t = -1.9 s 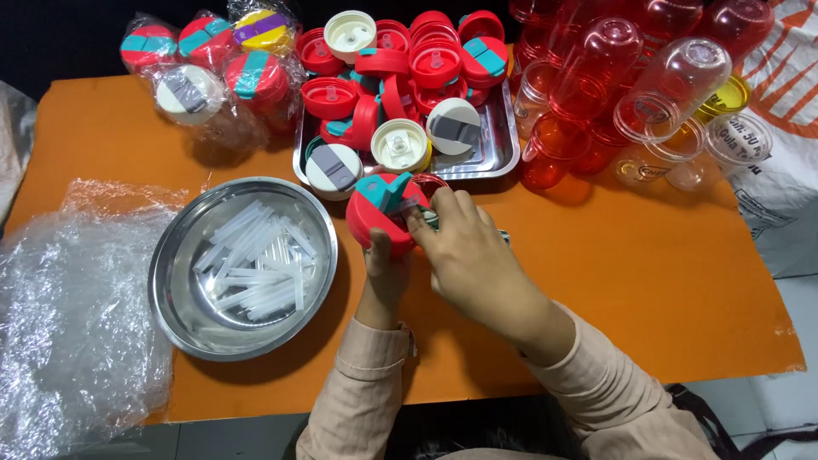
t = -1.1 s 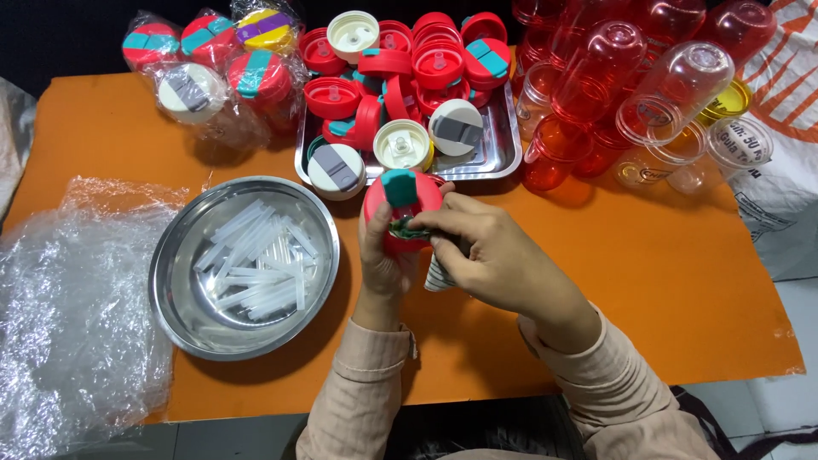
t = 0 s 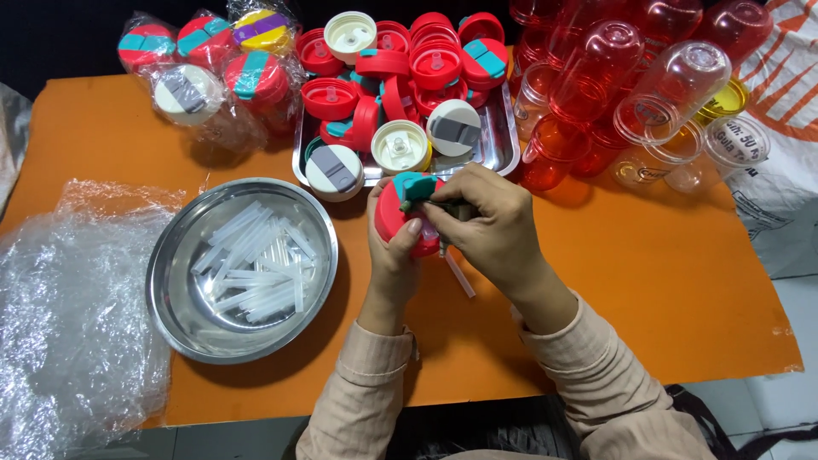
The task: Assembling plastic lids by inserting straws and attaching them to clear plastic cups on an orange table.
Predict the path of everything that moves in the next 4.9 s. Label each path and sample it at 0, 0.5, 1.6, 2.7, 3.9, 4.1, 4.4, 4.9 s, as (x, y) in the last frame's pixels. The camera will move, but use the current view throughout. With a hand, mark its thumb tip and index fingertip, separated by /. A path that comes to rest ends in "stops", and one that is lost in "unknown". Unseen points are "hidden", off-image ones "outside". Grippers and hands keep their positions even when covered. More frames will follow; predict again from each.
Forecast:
red lid with teal flip top: (409, 215) (411, 214) (413, 212) (395, 206) (412, 213) (419, 214) (425, 216) (407, 201)
green and white patterned cloth: (445, 217) (459, 218) (503, 231) (443, 214) hidden hidden hidden (462, 245)
left hand: (417, 219)/(390, 178) (418, 216)/(389, 178) (424, 219)/(395, 173) (367, 197)/(370, 172) (390, 211)/(424, 201) (396, 210)/(426, 197) (411, 211)/(441, 202) (382, 211)/(419, 167)
right hand: (423, 199)/(431, 202) (448, 191)/(442, 185) (503, 183)/(466, 179) (437, 235)/(414, 222) (400, 219)/(395, 207) (419, 217)/(398, 209) (437, 219)/(414, 219) (472, 218)/(422, 183)

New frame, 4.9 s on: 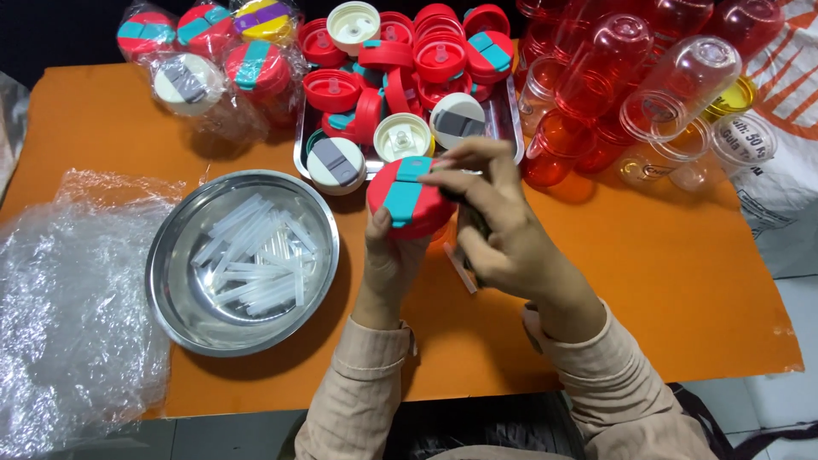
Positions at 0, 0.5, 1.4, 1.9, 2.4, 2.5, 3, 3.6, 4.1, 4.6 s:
red lid with teal flip top: (410, 197) (408, 191) (417, 191) (425, 204) (428, 206) (428, 206) (433, 195) (424, 197) stops
green and white patterned cloth: (465, 243) (431, 199) (428, 205) (456, 200) (447, 215) (435, 226) (450, 205) (444, 214) (443, 219) (457, 213)
left hand: (385, 207)/(422, 162) (372, 205)/(377, 168) (384, 223)/(401, 165) (397, 246)/(411, 166) (410, 239)/(425, 168) (413, 253)/(433, 171) (417, 232)/(412, 168) (405, 230)/(405, 164) (385, 218)/(416, 171) (378, 213)/(395, 177)
right hand: (476, 215)/(426, 180) (441, 216)/(431, 207) (429, 236)/(417, 220) (454, 227)/(451, 220) (454, 241)/(436, 237) (442, 247)/(421, 241) (453, 231)/(443, 223) (449, 234)/(434, 230) (455, 233)/(436, 235) (465, 225)/(456, 223)

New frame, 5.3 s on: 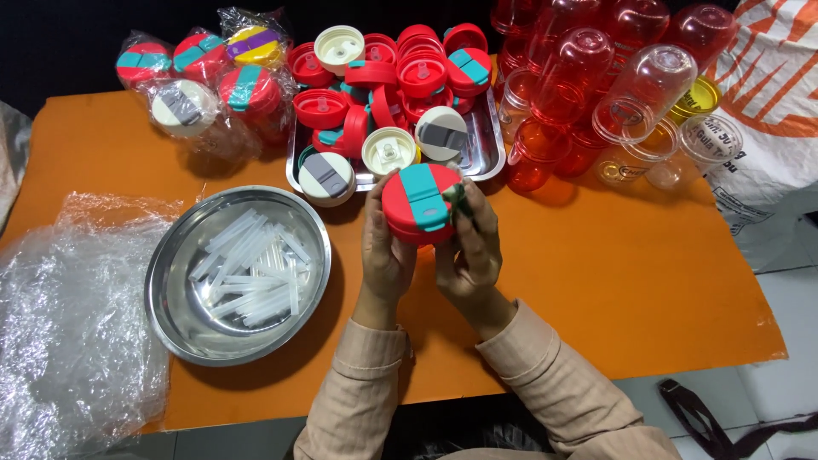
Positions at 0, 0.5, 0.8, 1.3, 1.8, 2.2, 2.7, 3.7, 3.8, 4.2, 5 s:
red lid with teal flip top: (421, 203) (403, 218) (403, 222) (425, 228) (386, 208) (399, 217) (401, 217) (390, 222) (388, 222) (362, 222) (361, 225)
green and white patterned cloth: (458, 204) (423, 225) (422, 231) (453, 219) (447, 213) (407, 179) (392, 191) (392, 195) (393, 196) (389, 247) (396, 247)
left hand: (366, 216)/(387, 178) (377, 254)/(399, 175) (373, 237)/(398, 177) (387, 275)/(439, 188) (336, 209)/(372, 178) (339, 209)/(401, 186) (346, 211)/(398, 180) (340, 218)/(375, 193) (334, 219)/(374, 189) (305, 205)/(337, 182) (304, 215)/(338, 197)
right hand: (447, 227)/(453, 212) (434, 244)/(415, 242) (428, 251)/(416, 250) (446, 237)/(470, 203) (464, 218)/(460, 196) (427, 195)/(427, 183) (394, 219)/(392, 202) (404, 245)/(397, 201) (400, 245)/(401, 207) (374, 279)/(379, 244) (376, 292)/(385, 239)

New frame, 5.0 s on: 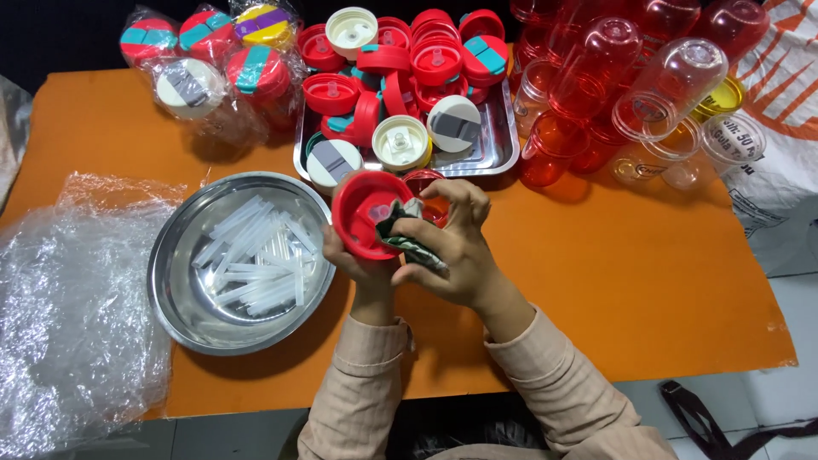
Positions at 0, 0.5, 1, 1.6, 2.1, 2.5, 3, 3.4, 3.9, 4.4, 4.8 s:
red lid with teal flip top: (374, 215) (373, 209) (391, 204) (408, 200) (407, 198) (415, 191) (414, 199) (413, 201) (408, 205) (410, 221) (405, 222)
green and white patterned cloth: (409, 238) (408, 241) (416, 242) (431, 239) (424, 239) (431, 240) (430, 244) (431, 242) (429, 246) (453, 214) (435, 209)
left hand: (316, 203)/(351, 185) (323, 210)/(358, 182) (363, 222)/(380, 164) (383, 220)/(369, 157) (365, 212)/(383, 157) (387, 207)/(425, 174) (362, 213)/(407, 171) (360, 215)/(401, 171) (353, 209)/(389, 163) (366, 213)/(405, 176) (353, 207)/(403, 183)
right hand: (388, 284)/(397, 229) (384, 264)/(398, 235) (399, 239)/(405, 241) (403, 246)/(418, 234) (396, 239)/(412, 236) (422, 231)/(420, 231) (402, 243)/(421, 242) (412, 240)/(422, 241) (401, 252)/(422, 244) (436, 207)/(443, 206) (426, 223)/(422, 199)

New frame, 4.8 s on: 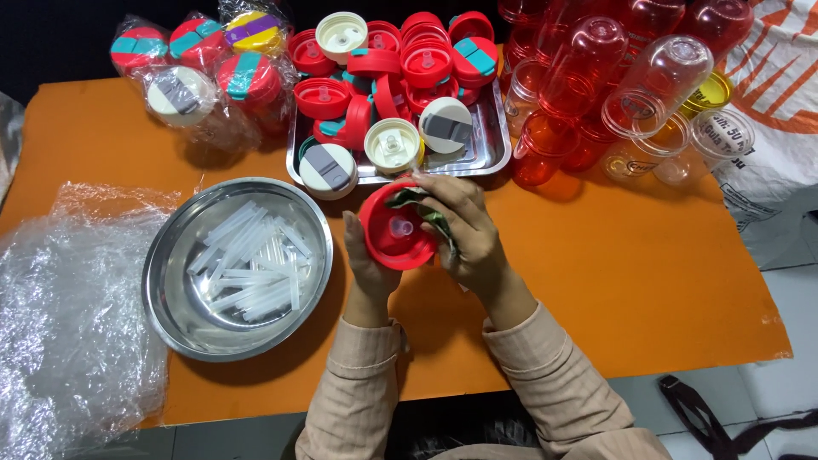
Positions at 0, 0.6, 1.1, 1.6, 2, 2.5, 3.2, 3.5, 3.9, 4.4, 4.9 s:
red lid with teal flip top: (400, 226) (364, 214) (369, 219) (409, 233) (356, 219) (373, 201) (418, 227) (377, 212) (368, 210) (365, 208) (388, 213)
green and white patterned cloth: (428, 212) (405, 241) (402, 216) (424, 206) (402, 213) (411, 225) (473, 219) (494, 240) (519, 240) stops
translucent white straw: (459, 274) (459, 274) (459, 274) (459, 274) (459, 274) (459, 274) (459, 274) (459, 274) (450, 275) (516, 173) (441, 225)
left hand: (349, 212)/(398, 188) (338, 193)/(371, 179) (320, 208)/(361, 197) (356, 198)/(417, 197) (296, 224)/(327, 182) (324, 206)/(364, 171) (391, 236)/(413, 172) (338, 226)/(353, 170) (329, 219)/(342, 173) (322, 218)/(341, 171) (355, 223)/(368, 172)
right hand: (419, 226)/(416, 203) (405, 256)/(393, 229) (419, 227)/(398, 230) (427, 222)/(421, 209) (408, 235)/(387, 227) (401, 261)/(369, 258) (496, 203)/(475, 180) (485, 202)/(471, 212) (431, 269)/(457, 271) (517, 161)/(505, 162) (433, 219)/(428, 206)

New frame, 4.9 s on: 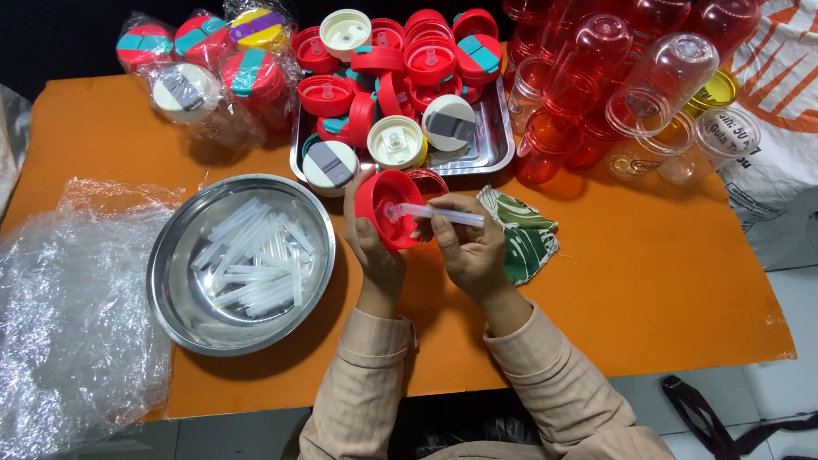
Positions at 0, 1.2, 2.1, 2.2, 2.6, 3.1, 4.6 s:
red lid with teal flip top: (390, 210) (396, 218) (385, 213) (381, 213) (396, 230) (488, 174) (452, 223)
translucent white straw: (442, 215) (451, 215) (410, 207) (402, 208) (391, 239) (457, 141) hidden
transparent red plastic cup: (427, 192) (427, 192) (427, 192) (427, 192) (427, 192) (427, 192) (446, 276)
left hand: (357, 219)/(369, 168) (369, 224)/(388, 174) (331, 208)/(368, 178) (321, 208)/(361, 182) (341, 190)/(387, 187) (456, 224)/(383, 158) (446, 248)/(455, 210)
right hand: (435, 215)/(430, 202) (428, 209)/(423, 211) (463, 223)/(457, 182) (441, 231)/(443, 187) (382, 279)/(416, 181) (460, 209)/(536, 157) (453, 247)/(436, 205)

